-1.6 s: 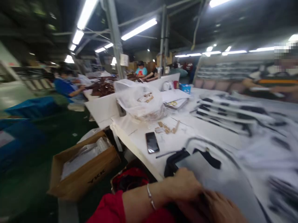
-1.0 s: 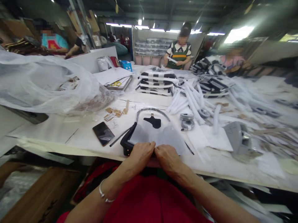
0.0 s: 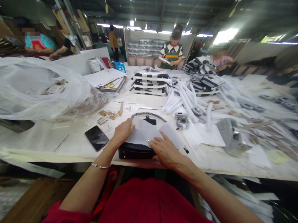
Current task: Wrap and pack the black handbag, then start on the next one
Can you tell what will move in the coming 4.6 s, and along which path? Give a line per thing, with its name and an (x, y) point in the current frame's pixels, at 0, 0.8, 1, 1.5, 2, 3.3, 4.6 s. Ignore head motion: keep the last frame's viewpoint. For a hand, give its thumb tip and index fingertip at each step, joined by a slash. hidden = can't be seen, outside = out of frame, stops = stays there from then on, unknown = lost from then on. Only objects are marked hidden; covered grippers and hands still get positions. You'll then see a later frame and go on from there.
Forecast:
black handbag: (148, 139) (148, 140) (149, 140) (148, 141) (148, 143) (148, 144) (147, 145)
thin white protective sheet: (151, 133) (149, 135) (155, 135) (149, 138) (148, 141) (149, 141) (147, 143)
left hand: (133, 126)/(130, 126) (130, 130)/(131, 124) (146, 130)/(149, 128) (147, 142)/(148, 135) (148, 142)/(145, 134) (149, 137)/(141, 132) (134, 132)/(138, 129)
right hand: (153, 159)/(149, 146) (150, 163)/(142, 148) (150, 162)/(142, 148) (148, 143)/(144, 134) (150, 136)/(149, 133) (151, 127)/(156, 126) (147, 135)/(144, 133)

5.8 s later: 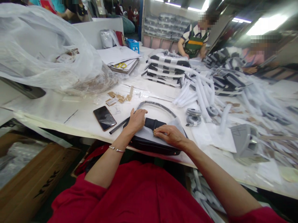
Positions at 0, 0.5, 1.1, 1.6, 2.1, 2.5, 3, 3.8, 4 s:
black handbag: (155, 135) (152, 135) (153, 135) (152, 135) (153, 135) (153, 136) (155, 134) (155, 124) (154, 123)
thin white protective sheet: (153, 134) (150, 133) (150, 133) (151, 135) (151, 135) (151, 136) (155, 133) (155, 122) (154, 122)
left hand: (142, 118)/(148, 114) (152, 158)/(154, 142) (148, 152)/(155, 143) (148, 152)/(152, 139) (147, 154)/(155, 145) (147, 152)/(156, 145) (153, 154)/(154, 131) (140, 133)/(148, 120) (145, 131)/(152, 123)
right hand: (155, 134)/(154, 135) (155, 139)/(153, 137) (154, 140)/(154, 139) (157, 137)/(153, 140) (157, 139)/(153, 141) (156, 139)/(155, 141) (157, 150)/(154, 133) (165, 138)/(159, 123) (164, 137)/(158, 124)

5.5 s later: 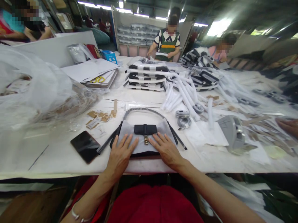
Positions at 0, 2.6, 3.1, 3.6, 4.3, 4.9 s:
black handbag: (145, 138) hidden (145, 146) (149, 144) (145, 141) (146, 142)
thin white protective sheet: (145, 139) (157, 133) (144, 138) (152, 138) (145, 138) (145, 140)
white foam tube: (210, 112) (221, 120) (127, 193) (155, 163) (132, 163) (136, 164)
right hand: (161, 147)/(149, 139) (215, 126)/(215, 117) (184, 183)/(175, 182) (175, 157)/(168, 155) (158, 155)/(155, 144) (160, 149)/(157, 147)

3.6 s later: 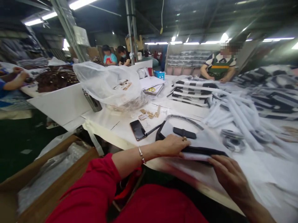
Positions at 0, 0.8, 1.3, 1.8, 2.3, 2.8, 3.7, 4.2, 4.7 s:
black handbag: (189, 141) (184, 138) (184, 140) (184, 138) (185, 139) (185, 137) (186, 133) (185, 139) (183, 136)
thin white protective sheet: (190, 140) (182, 139) (183, 140) (183, 139) (183, 139) (184, 137) (186, 131) (182, 139) (182, 138)
white foam tube: (193, 157) (172, 148) (175, 150) (178, 150) (180, 149) (179, 147) (185, 137) (180, 142) (175, 147)
left hand: (185, 157)/(189, 145) (182, 148)/(187, 143) (182, 149)/(188, 145) (174, 143)/(183, 140) (177, 149)/(186, 147) (180, 146)/(187, 143) (177, 139)/(191, 137) (183, 158)/(192, 151) (185, 154)/(196, 149)
right hand: (215, 165)/(207, 159) (195, 155)/(194, 143) (198, 149)/(195, 147) (199, 152)/(191, 146) (197, 154)/(190, 147) (188, 158)/(193, 144) (198, 143)/(193, 137) (195, 159)/(190, 149) (191, 163)/(194, 146)

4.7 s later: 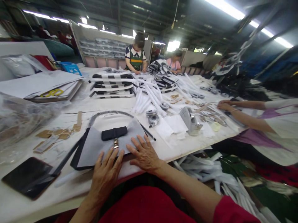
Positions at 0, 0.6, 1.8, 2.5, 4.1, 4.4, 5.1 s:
black handbag: (113, 144) (110, 145) hidden (113, 144) hidden (116, 142) (102, 146)
thin white protective sheet: (114, 144) (113, 145) hidden (114, 144) hidden (114, 144) (99, 150)
white foam tube: (100, 168) (98, 167) hidden (111, 162) hidden (119, 158) (113, 161)
flat white foam strip: hidden hidden hidden hidden (229, 207) (208, 186) (155, 132)
right hand: (129, 164)/(127, 146) (149, 127)/(146, 126) (165, 133)/(164, 131) (167, 131)/(169, 136) (221, 180)/(222, 181) unknown

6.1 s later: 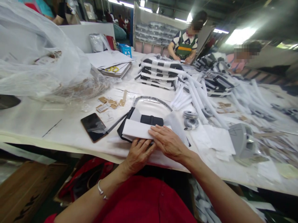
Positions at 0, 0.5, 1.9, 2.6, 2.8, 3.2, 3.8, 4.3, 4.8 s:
white foam tube: (140, 141) (141, 142) (143, 147) (144, 149) (143, 149) (146, 145) (147, 141) (148, 141) (152, 134)
flat white foam strip: (145, 131) (147, 130) (152, 133) (151, 131) (151, 132) (151, 131) (151, 133) (151, 132) (151, 129)
left hand: (150, 149)/(157, 144) (149, 149)/(155, 142) (149, 126)/(148, 117) (144, 151)/(143, 150) (141, 151)/(141, 147) (142, 146)/(145, 144) (141, 140)/(148, 132) (144, 141)/(149, 133) (146, 133)/(149, 131)
right hand: (157, 139)/(149, 133) (163, 139)/(152, 133) (149, 154)/(146, 135) (149, 151)/(147, 135) (151, 153)/(147, 135) (155, 147)/(147, 134) (160, 142)/(147, 134) (158, 142)/(150, 134) (152, 144)/(153, 128)

